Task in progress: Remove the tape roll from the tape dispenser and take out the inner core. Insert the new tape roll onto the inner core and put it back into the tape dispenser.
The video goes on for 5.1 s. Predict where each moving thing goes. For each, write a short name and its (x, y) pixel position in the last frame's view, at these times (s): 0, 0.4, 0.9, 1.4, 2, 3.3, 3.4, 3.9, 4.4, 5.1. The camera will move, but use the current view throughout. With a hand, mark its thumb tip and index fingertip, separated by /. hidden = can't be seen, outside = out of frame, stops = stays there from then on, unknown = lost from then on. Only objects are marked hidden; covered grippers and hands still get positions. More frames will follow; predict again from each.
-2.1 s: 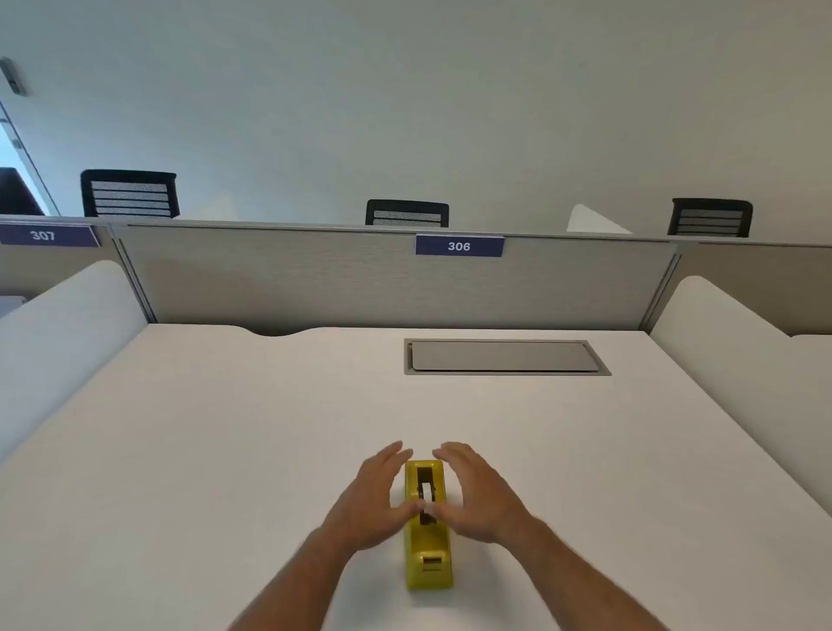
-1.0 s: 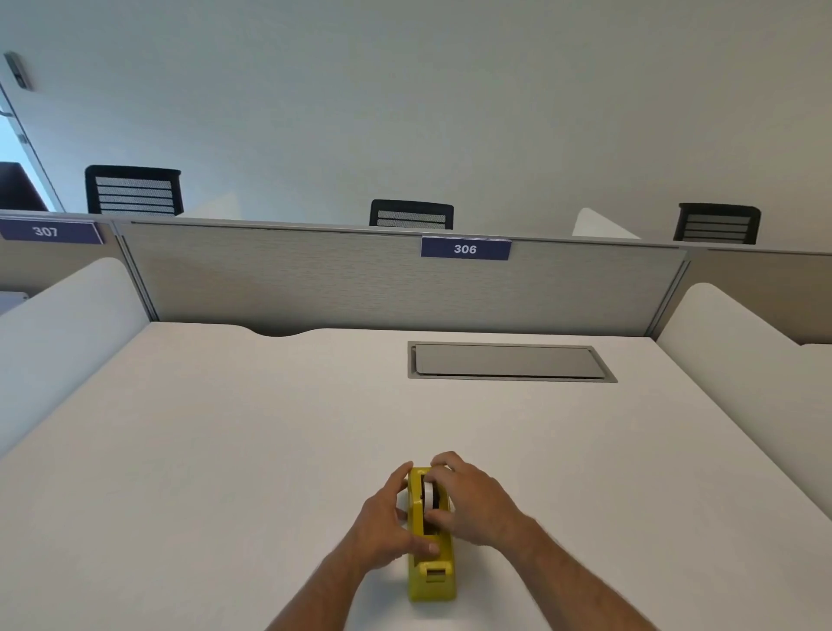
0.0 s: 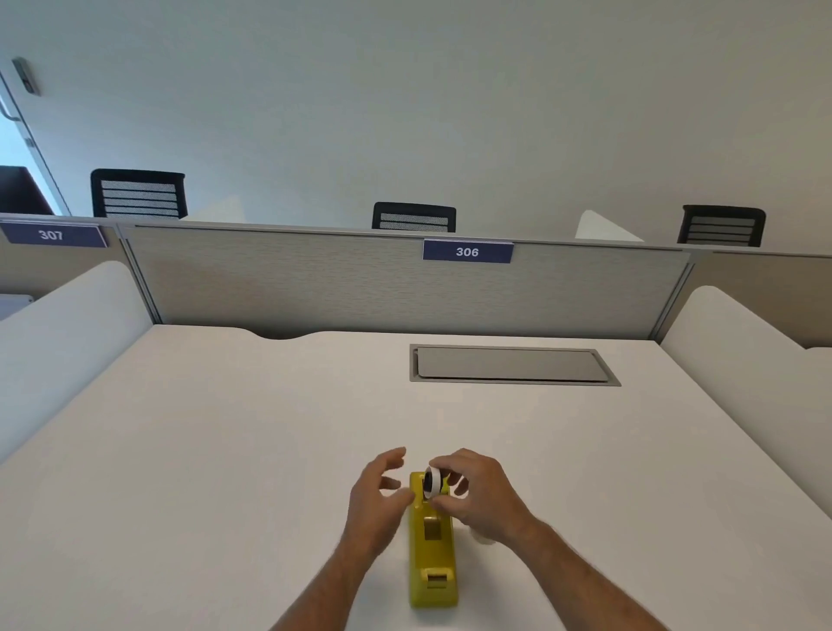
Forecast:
thin white tape roll: (435, 481) (437, 466) (439, 462) (440, 461) (449, 450) (519, 522) (518, 523) hidden hidden hidden
black inner core: (430, 483) (432, 466) (432, 460) (433, 459) (436, 448) (440, 466) (439, 467) (441, 467) stops
pale yellowish tape roll: (482, 537) (482, 537) (482, 537) (482, 537) (482, 537) (482, 537) (482, 537) (485, 521) (475, 472) (453, 466)
left hand: (420, 488)/(409, 455) (428, 467)/(427, 458) (426, 466)/(428, 446) (425, 458)/(430, 456) (432, 454)/(430, 437) (434, 473)/(432, 453) (433, 473)/(433, 453) (434, 472)/(433, 453) (438, 473)/(438, 454) (445, 471)/(452, 453)
right hand: (429, 499)/(427, 465) (432, 484)/(431, 451) (429, 478)/(430, 445) (425, 480)/(431, 449) (439, 468)/(446, 434) (502, 538)/(518, 507) (498, 530)/(517, 487) (473, 539)/(474, 483) (469, 487)/(474, 456) (449, 483)/(453, 450)

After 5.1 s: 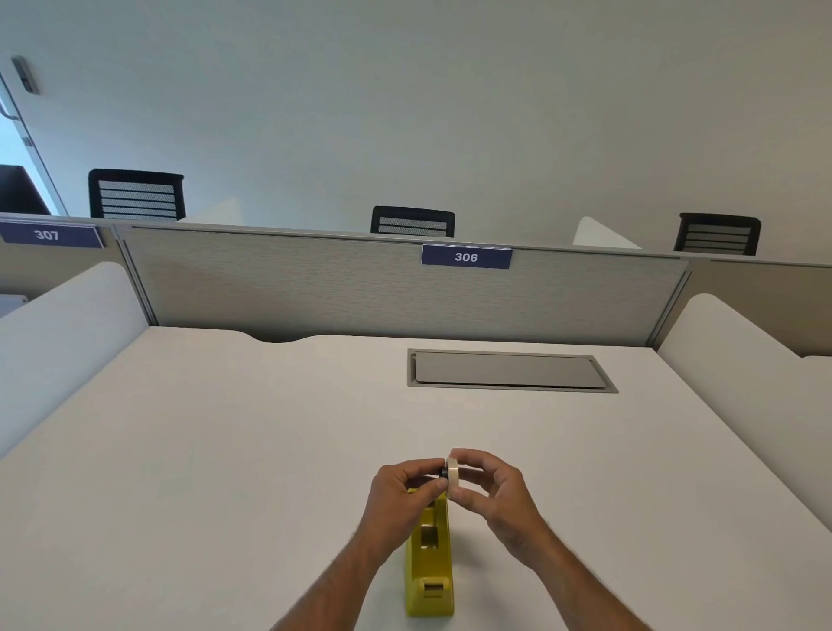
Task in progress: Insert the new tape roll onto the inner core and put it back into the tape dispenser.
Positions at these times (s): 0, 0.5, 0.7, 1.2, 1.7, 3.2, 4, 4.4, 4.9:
black inner core: (445, 472) (438, 466) (439, 468) (439, 467) (448, 471) (441, 473) (434, 471) (428, 484) (423, 495)
pale yellowish tape roll: (452, 475) (469, 467) (471, 466) (470, 471) (473, 473) (448, 474) (440, 474) (435, 484) (428, 495)
left hand: (443, 478)/(450, 460) (432, 473)/(434, 453) (434, 472)/(436, 454) (434, 472)/(434, 455) (443, 474)/(447, 457) (440, 479)/(445, 459) (432, 479)/(437, 460) (426, 489)/(430, 474) (414, 497)/(423, 485)
right hand: (447, 490)/(451, 457) (475, 458)/(463, 456) (479, 453)/(469, 459) (476, 459)/(463, 452) (470, 468)/(459, 455) (445, 480)/(447, 458) (442, 478)/(441, 465) (433, 493)/(433, 477) (422, 505)/(423, 487)

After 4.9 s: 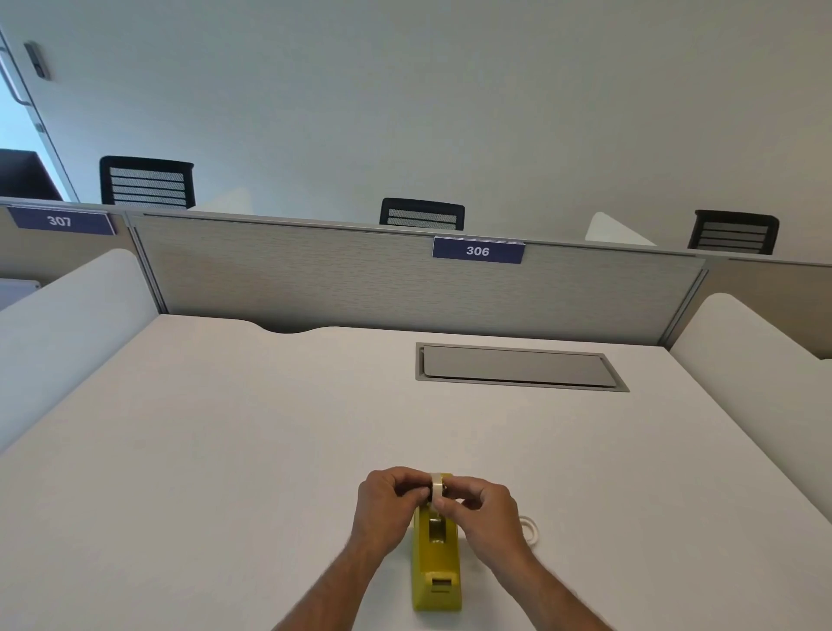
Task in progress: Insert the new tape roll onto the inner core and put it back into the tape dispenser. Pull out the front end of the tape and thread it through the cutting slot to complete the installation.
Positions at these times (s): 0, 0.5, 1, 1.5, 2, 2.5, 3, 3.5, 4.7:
black inner core: (432, 490) (432, 494) (432, 496) (438, 498) (439, 505) (440, 507) (433, 515) stops
pale yellowish tape roll: (437, 490) (437, 495) (436, 497) (435, 499) (437, 505) (435, 507) (438, 514) stops
left hand: (422, 492)/(432, 480) (425, 492)/(434, 482) (427, 496)/(430, 485) (429, 494)/(428, 485) (428, 506)/(430, 500) (442, 548)/(430, 470) (447, 562)/(424, 466) (446, 564)/(427, 467) (446, 538)/(439, 490)
right hand: (431, 500)/(433, 482) (430, 503)/(429, 486) (428, 508)/(427, 489) (429, 509)/(426, 485) (431, 517)/(430, 487) (427, 517)/(426, 481) (432, 530)/(431, 491) (435, 500)/(432, 491) (434, 509)/(431, 500)

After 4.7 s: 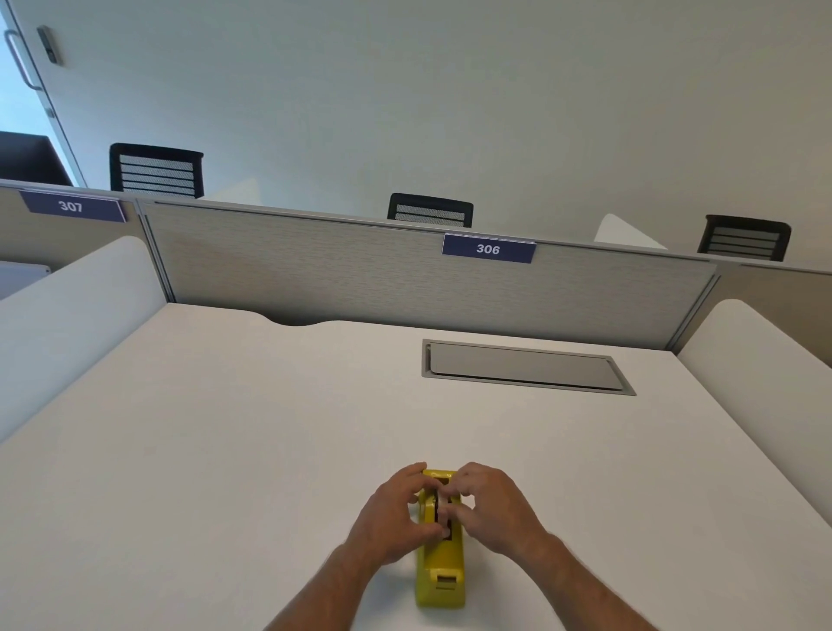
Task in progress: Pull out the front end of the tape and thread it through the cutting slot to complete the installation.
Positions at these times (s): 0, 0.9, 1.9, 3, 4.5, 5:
left hand: (452, 535)/(445, 487) (454, 537)/(444, 489) (452, 537)/(445, 492) (453, 537)/(444, 489) (452, 532)/(445, 483) (431, 524)/(434, 469)
right hand: (440, 506)/(437, 497) (447, 489)/(449, 492) (447, 494)/(448, 497) (448, 499)/(450, 501) (434, 524)/(438, 482) (431, 530)/(432, 485)

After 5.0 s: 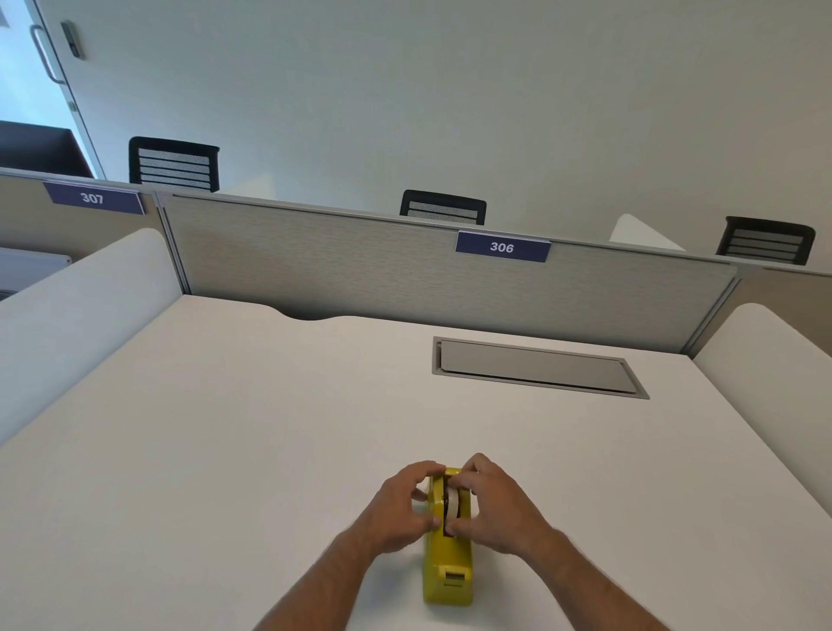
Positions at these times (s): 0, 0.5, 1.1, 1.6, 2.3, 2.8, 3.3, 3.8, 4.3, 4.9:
black inner core: (449, 502) (448, 497) (449, 484) (456, 467) (453, 459) (450, 457) (455, 457) (458, 463) (453, 476) (450, 491)
pale yellowish tape roll: (454, 502) (455, 497) (455, 486) (464, 469) (474, 468) (475, 462) (467, 457) (465, 467) (456, 477) (454, 492)
left hand: (440, 522)/(444, 466) (440, 514)/(445, 469) (441, 484)/(442, 458) (453, 467)/(456, 448) (452, 466)/(451, 448) (450, 465)/(449, 447) (455, 463)/(453, 446) (460, 476)/(462, 454) (448, 484)/(455, 470) (448, 497)/(449, 487)
right hand: (440, 527)/(442, 482) (444, 522)/(446, 477) (450, 503)/(446, 465) (462, 497)/(460, 452) (455, 487)/(468, 457) (475, 448)/(464, 466) (463, 463)/(464, 442) (454, 481)/(464, 453) (448, 504)/(454, 472) (447, 519)/(446, 485)

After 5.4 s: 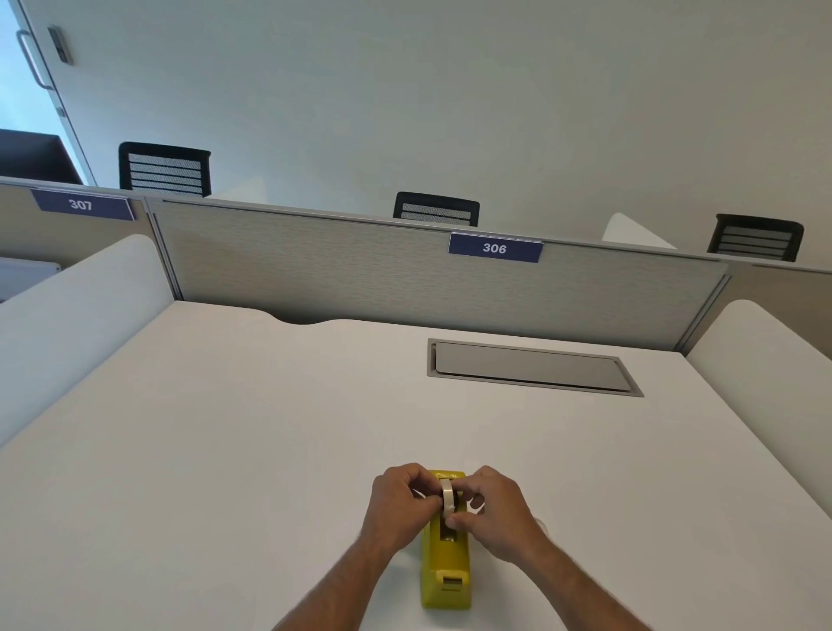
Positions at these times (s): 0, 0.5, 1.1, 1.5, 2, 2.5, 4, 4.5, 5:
pale yellowish tape roll: (449, 497) (448, 494) (448, 499) (448, 503) (448, 505) (448, 511) stops
left hand: (443, 501)/(441, 494) (448, 509)/(440, 476) (444, 517)/(446, 481) (444, 515)/(448, 487) (439, 511)/(444, 477) (434, 519)/(450, 483) (455, 531)/(452, 497) (447, 540)/(443, 473) (445, 539)/(441, 470)
right hand: (444, 521)/(436, 491) (444, 514)/(437, 487) (443, 519)/(440, 493) (447, 517)/(444, 477) (443, 517)/(442, 480) (443, 521)/(438, 485) (457, 508)/(458, 511) (456, 522)/(456, 526) (451, 541)/(452, 542)

